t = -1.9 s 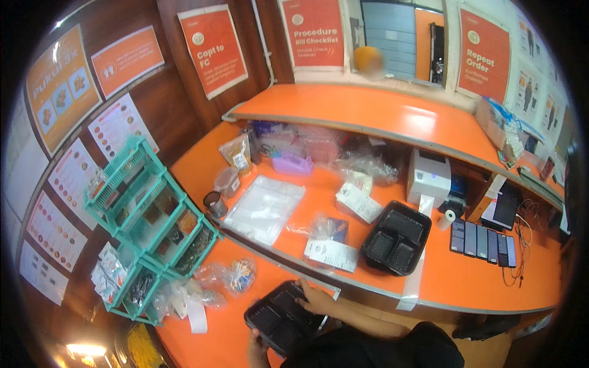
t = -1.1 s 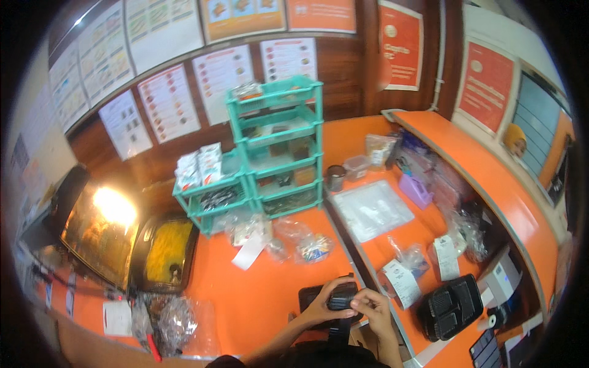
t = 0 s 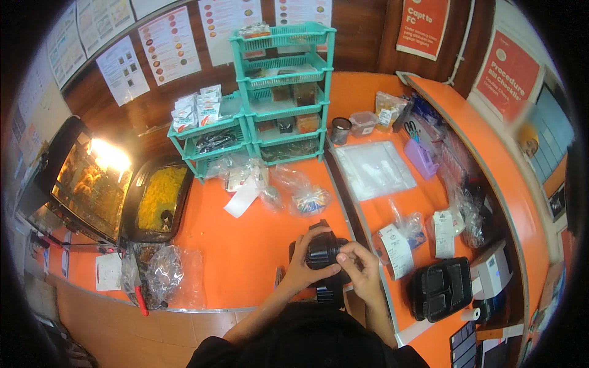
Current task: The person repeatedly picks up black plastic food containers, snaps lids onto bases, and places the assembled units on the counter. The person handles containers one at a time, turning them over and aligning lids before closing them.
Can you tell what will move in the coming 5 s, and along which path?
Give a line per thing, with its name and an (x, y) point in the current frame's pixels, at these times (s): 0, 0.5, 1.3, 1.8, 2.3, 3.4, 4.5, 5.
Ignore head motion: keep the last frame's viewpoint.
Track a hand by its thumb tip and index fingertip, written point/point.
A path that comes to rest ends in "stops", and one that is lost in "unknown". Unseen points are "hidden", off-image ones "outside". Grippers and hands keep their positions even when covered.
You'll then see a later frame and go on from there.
black plastic compartment tray: (323, 258) (336, 259) (340, 252) (339, 249) (339, 254) (339, 261) (337, 251) (340, 253)
left hand: (338, 269)/(328, 232) (351, 272)/(343, 233) (355, 266)/(347, 227) (353, 264)/(348, 225) (348, 272)/(347, 232) (347, 277)/(349, 238) (350, 263)/(345, 226) (353, 268)/(349, 228)
right hand: (339, 258)/(340, 259) (353, 259)/(354, 258) (358, 251)/(357, 251) (352, 253)/(353, 250) (349, 259)/(351, 263) (347, 263)/(353, 272) (355, 250)/(352, 249) (355, 257)/(358, 254)

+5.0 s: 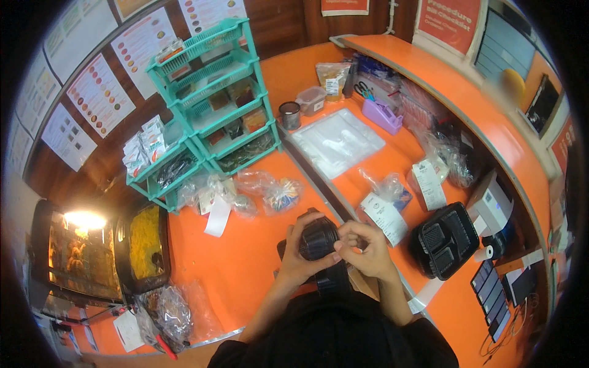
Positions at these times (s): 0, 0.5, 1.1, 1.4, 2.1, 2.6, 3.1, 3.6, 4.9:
black plastic compartment tray: (320, 247) (321, 245) (321, 247) (325, 248) (325, 246) (312, 237) (268, 229) (271, 235) (314, 256)
black plastic compartment tray: hidden hidden hidden hidden hidden (329, 220) (469, 205) (451, 243) (450, 238)
left hand: (338, 257)/(321, 217) (339, 259)/(322, 218) (341, 260)/(325, 219) (343, 263)/(327, 219) (343, 258)/(326, 217) (339, 258)/(315, 217) (255, 242)/(232, 206) (259, 240)/(239, 210) (284, 260)/(274, 250)
right hand: (336, 246)/(338, 243) (338, 246)/(340, 243) (335, 246)/(338, 244) (338, 248)/(342, 246) (340, 244)/(346, 241) (344, 226)/(345, 228) (498, 257)/(493, 256) (494, 249)/(493, 256) (339, 246)/(345, 235)

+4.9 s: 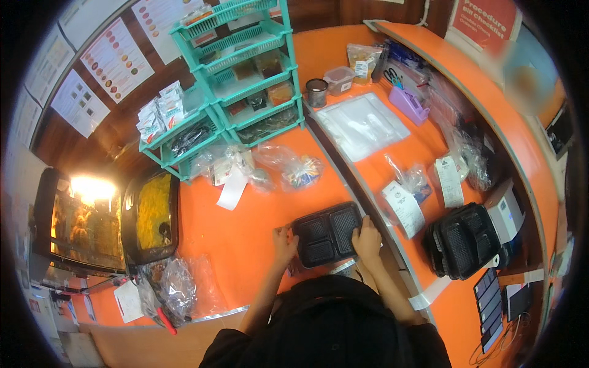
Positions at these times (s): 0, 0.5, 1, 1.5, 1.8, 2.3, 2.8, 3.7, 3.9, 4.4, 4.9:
black plastic compartment tray: (328, 236) (323, 237) (323, 234) (322, 231) (329, 235) (333, 230) (338, 230) (344, 233) stops
left hand: (296, 237)/(287, 226) (297, 238)/(289, 232) (296, 239)/(288, 232) (289, 233)/(292, 206) (321, 239)/(320, 196) (354, 243)/(337, 199) (359, 250)/(344, 201) (366, 256)/(349, 203) stops
right hand: (355, 228)/(362, 218) (354, 235)/(361, 225) (354, 226)/(361, 221) (346, 217)/(350, 212) (351, 216)/(356, 207) (349, 228)/(351, 224) (357, 233)/(360, 231) (361, 241)/(362, 235) stops

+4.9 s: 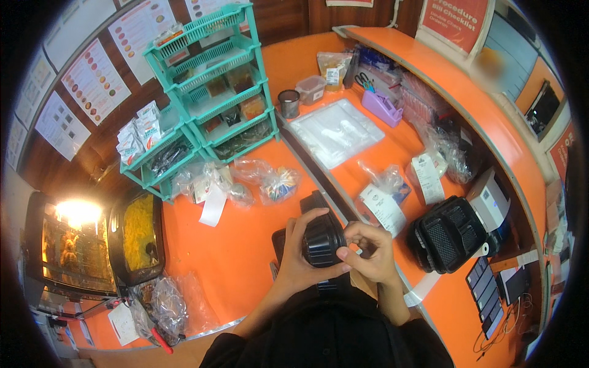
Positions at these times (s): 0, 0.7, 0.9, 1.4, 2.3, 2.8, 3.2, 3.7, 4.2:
black plastic compartment tray: (322, 242) (322, 240) (321, 239) (318, 238) (278, 231) (276, 233) (286, 238) (303, 239) (292, 243)
black plastic compartment tray: hidden hidden hidden (337, 227) (485, 213) (485, 223) (474, 220) (494, 237) (459, 231)
left hand: (347, 265)/(325, 213) (347, 264)/(325, 212) (346, 264)/(325, 211) (342, 258)/(317, 211) (282, 231)/(255, 197) (276, 227)/(252, 200) (288, 228)/(263, 202) (306, 229)/(283, 201) (296, 236)/(274, 209)
right hand: (339, 250)/(342, 245) (341, 249)/(345, 244) (343, 249)/(346, 243) (340, 246)/(345, 238) (502, 249)/(501, 246) (514, 259)/(512, 254) (500, 251)/(503, 245) (471, 232)/(476, 237) (424, 217)/(428, 220)

